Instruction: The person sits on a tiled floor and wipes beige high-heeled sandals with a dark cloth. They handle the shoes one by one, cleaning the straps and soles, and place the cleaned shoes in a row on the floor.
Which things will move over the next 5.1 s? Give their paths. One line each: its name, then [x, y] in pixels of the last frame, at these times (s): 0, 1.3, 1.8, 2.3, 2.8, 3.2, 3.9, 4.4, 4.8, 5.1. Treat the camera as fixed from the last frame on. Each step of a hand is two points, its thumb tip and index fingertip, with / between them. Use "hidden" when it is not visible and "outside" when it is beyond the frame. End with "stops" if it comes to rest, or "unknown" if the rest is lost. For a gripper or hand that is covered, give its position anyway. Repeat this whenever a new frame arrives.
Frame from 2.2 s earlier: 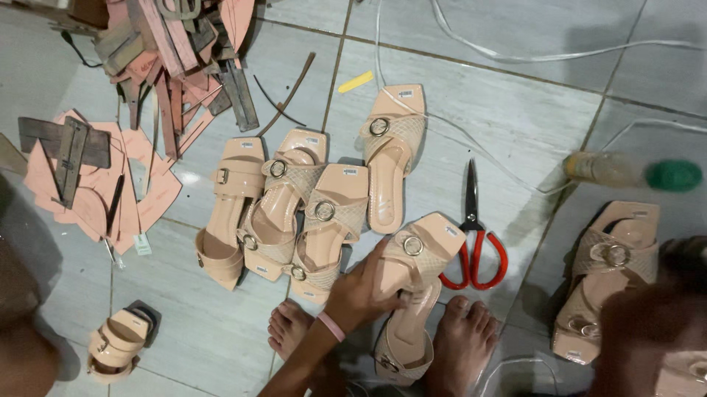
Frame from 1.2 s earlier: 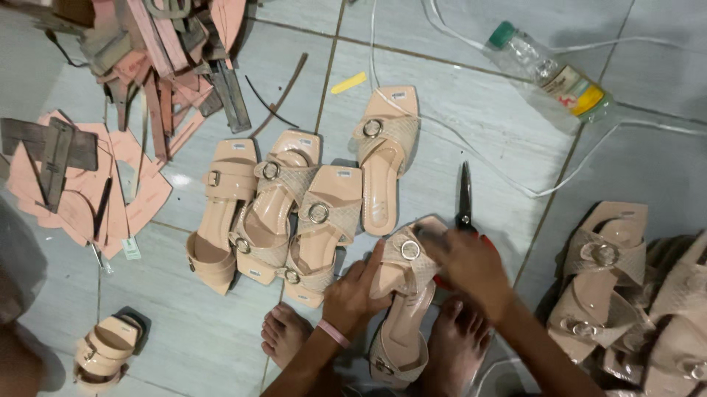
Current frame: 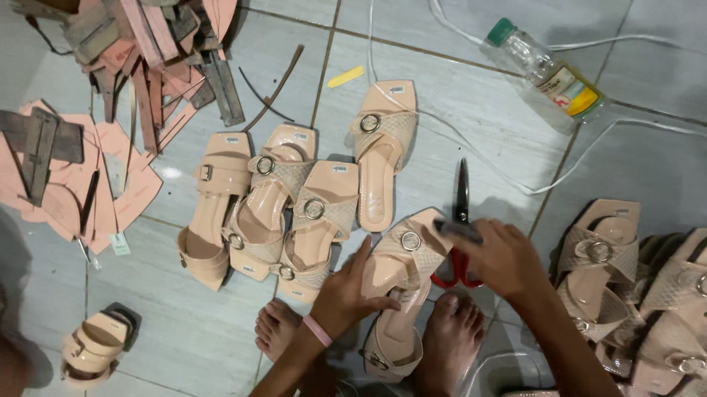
dark cloth: [457, 230] [404, 280] [403, 281] [406, 266] [404, 274] [407, 249] [402, 291] [407, 290] [402, 298] [411, 279]
beige ring-buckle sandal: [404, 254] [399, 212] [394, 213] [396, 210] stops
left hand: [396, 301]/[365, 237] [375, 236]/[374, 219] [381, 234]/[374, 221] [383, 231]/[376, 225] [382, 227]/[373, 229] [381, 229]/[371, 231] stops
right hand: [474, 255]/[446, 230] [407, 310]/[400, 284] [411, 311]/[401, 280] [413, 290]/[404, 270] [416, 301]/[404, 281] [410, 278]/[402, 255] [410, 309]/[396, 288] [419, 311]/[405, 289] [407, 315]/[394, 295] [418, 312]/[412, 288]

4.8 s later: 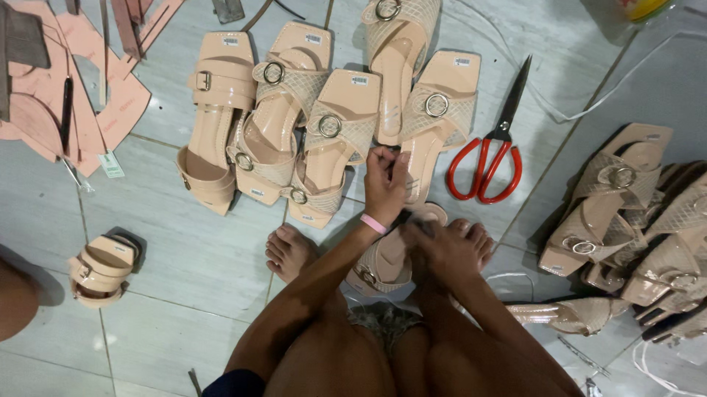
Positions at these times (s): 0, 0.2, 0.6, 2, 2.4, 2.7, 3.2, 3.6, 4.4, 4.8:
dark cloth: [420, 229] [430, 210] [546, 191] [397, 227] [509, 82] hidden hidden hidden hidden hidden
beige ring-buckle sandal: [433, 124] [434, 126] [428, 168] [298, 221] [253, 258] [220, 258] stops
beige ring-buckle sandal: [391, 254] [391, 254] [391, 254] [383, 269] [396, 207] [396, 207] [385, 206] [378, 212] stops
beige ring-buckle sandal: [395, 47] [395, 47] [395, 47] [395, 47] [395, 47] [395, 47] [395, 47] [395, 47] [395, 47] [405, 60]
nested pair of beige ring-buckle sandals: [330, 149] [330, 149] [330, 149] [330, 149] [330, 149] [330, 149] [330, 149] [330, 149] [255, 100] [261, 111]
nested pair of beige ring-buckle sandals: [277, 112] [277, 112] [277, 112] [277, 112] [277, 112] [277, 112] [277, 112] [277, 112] [192, 81] [200, 89]
left hand: [405, 158]/[393, 158] [405, 160]/[394, 158] [406, 200]/[403, 175] [303, 256]/[256, 228] [279, 279]/[235, 275] [383, 281]/[370, 235] [368, 259]/[366, 215] [369, 253]/[347, 217] [278, 144]/[246, 113] [405, 154]/[403, 113]
right hand: [424, 246]/[412, 226] [435, 243]/[429, 219] [530, 205]/[528, 196] [416, 251]/[399, 238] [481, 133]/[505, 101] [564, 60]/[595, 38] [445, 249]/[455, 245] [447, 238]/[458, 241] [446, 244]/[456, 237] [456, 242]/[462, 246]

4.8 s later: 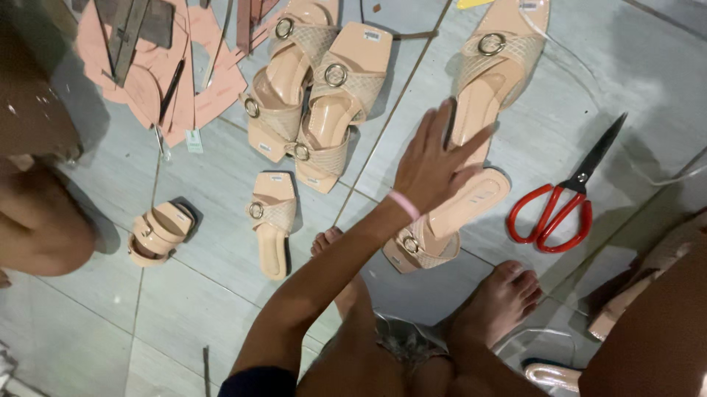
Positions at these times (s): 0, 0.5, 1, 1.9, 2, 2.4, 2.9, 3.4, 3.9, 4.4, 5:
dark cloth: hidden hidden hidden hidden hidden outside [506, 211] [483, 219] [502, 204] [492, 206] [504, 174]
beige ring-buckle sandal: [273, 221] [273, 221] [284, 213] [298, 227] stops
beige ring-buckle sandal: [445, 223] [445, 223] [445, 223] [445, 223] [453, 229] [465, 218] [461, 218] [460, 213] [459, 210] [457, 207] [462, 211]
beige ring-buckle sandal: [492, 75] [423, 123] [427, 114] stops
left hand: [475, 170]/[481, 129] [399, 206]/[400, 175] [307, 265]/[275, 255] [398, 274]/[386, 236] [435, 286]/[438, 229] [436, 272]/[443, 221] [434, 267]/[442, 226] [434, 269]/[441, 224] [437, 265]/[443, 223] [441, 265]/[438, 213] [442, 267]/[432, 213]
right hand: [512, 268]/[518, 273] [512, 281]/[522, 279] [518, 283]/[526, 286] [503, 280]/[520, 272] [502, 281]/[519, 271] [516, 270]/[526, 267] [510, 253]/[499, 220] [496, 259]/[482, 239] [498, 238]/[499, 238] [496, 253]/[493, 256] [528, 197]/[507, 186]

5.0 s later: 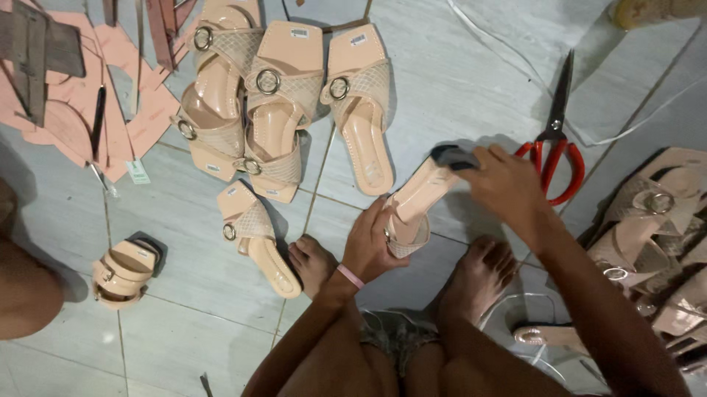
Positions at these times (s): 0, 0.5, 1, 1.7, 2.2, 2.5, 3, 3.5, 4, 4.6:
dark cloth: [454, 158] [462, 152] [457, 204] [487, 217] [513, 227] hidden hidden hidden [353, 311] hidden
beige ring-buckle sandal: [255, 236] [255, 236] [255, 236] [255, 236] [255, 236] [255, 236] [148, 296] [153, 264] [102, 372] [185, 288]
beige ring-buckle sandal: [418, 198] [418, 201] [417, 196] [323, 232] [227, 361] [252, 294] [194, 315] [180, 304] outside [228, 321]
beige ring-buckle sandal: [656, 198] [656, 198] [656, 198] [656, 198] [656, 198] hidden hidden hidden [258, 296] [309, 253]
beige ring-buckle sandal: [624, 254] [624, 254] [624, 254] [624, 254] [624, 254] hidden hidden hidden [254, 352] [297, 311]
left hand: [407, 255]/[390, 204] [412, 256]/[383, 201] [366, 238]/[323, 198] [324, 280]/[309, 250] [279, 342]/[264, 333] [265, 341]/[256, 337] [230, 330]/[207, 329] [262, 351]/[251, 344] [223, 380]/[193, 383] [352, 306]/[339, 270]
right hand: [479, 178]/[458, 169] [490, 170]/[465, 162] [472, 231]/[457, 213] [491, 240]/[482, 231] [508, 249]/[510, 238] [421, 298]/[436, 274] [276, 272]/[273, 274] [249, 274]/[244, 287] [271, 298]/[270, 297] [426, 298]/[432, 287]

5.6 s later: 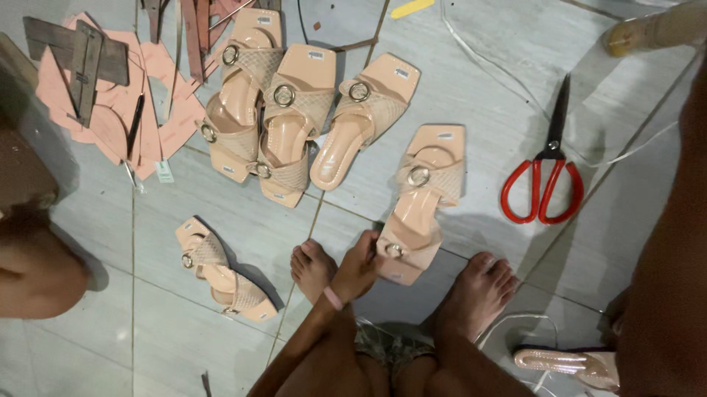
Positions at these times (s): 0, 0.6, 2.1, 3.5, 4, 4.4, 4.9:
plastic bottle with green cap: [656, 32] outside outside stops
dark cloth: hidden hidden hidden [428, 252] [472, 201] [519, 162] [441, 198]
beige ring-buckle sandal: [432, 173] [470, 124] [493, 83] stops
beige ring-buckle sandal: [411, 228] [439, 190] [465, 194] [493, 186] [468, 180] [464, 182] [471, 183]
left hand: [383, 257]/[383, 239] [396, 217]/[396, 195] [400, 225]/[403, 199] [411, 230]/[415, 203] [393, 217]/[395, 194] stops
right hand: [481, 264]/[494, 261] [489, 270]/[503, 252] [496, 265]/[509, 252] [457, 284]/[451, 274] [490, 228]/[489, 223] [520, 180]/[519, 182] [476, 215]/[457, 202]

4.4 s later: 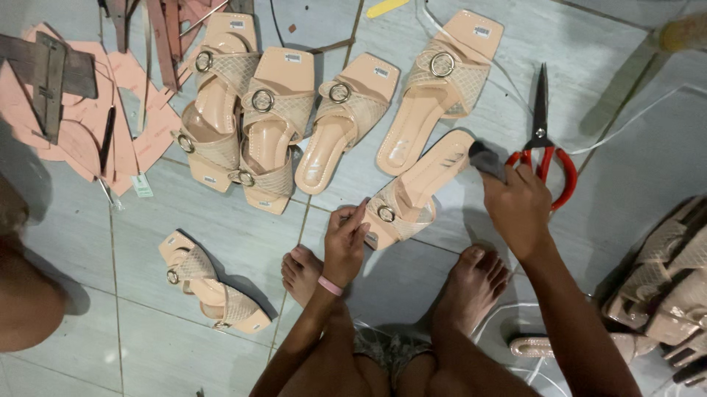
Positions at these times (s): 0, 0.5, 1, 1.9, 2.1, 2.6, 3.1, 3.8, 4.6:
dark cloth: [486, 160] [415, 200] [432, 207] [467, 93] [438, 107] [449, 95] [399, 136] [482, 35] outside
beige ring-buckle sandal: [439, 90] [439, 90] [439, 90] [451, 66] [436, 56] [432, 56] [431, 60] [427, 61] [423, 67]
beige ring-buckle sandal: [412, 192] [416, 193] [408, 198] [358, 188] stops
left hand: [367, 224]/[366, 201] [367, 224]/[366, 201] [362, 225]/[363, 203] [413, 156]/[376, 120] [409, 150]/[378, 115] [403, 148]/[374, 115] [402, 156]/[373, 123] [403, 155]/[373, 124] [421, 153]/[380, 114]
right hand: [488, 178]/[488, 181] [450, 215]/[430, 203] [464, 226]/[455, 217] [463, 128]/[457, 107] [441, 138]/[437, 124] [450, 125]/[444, 107] [412, 159]/[410, 150] [490, 66]/[478, 48] [480, 24]/[470, 7]

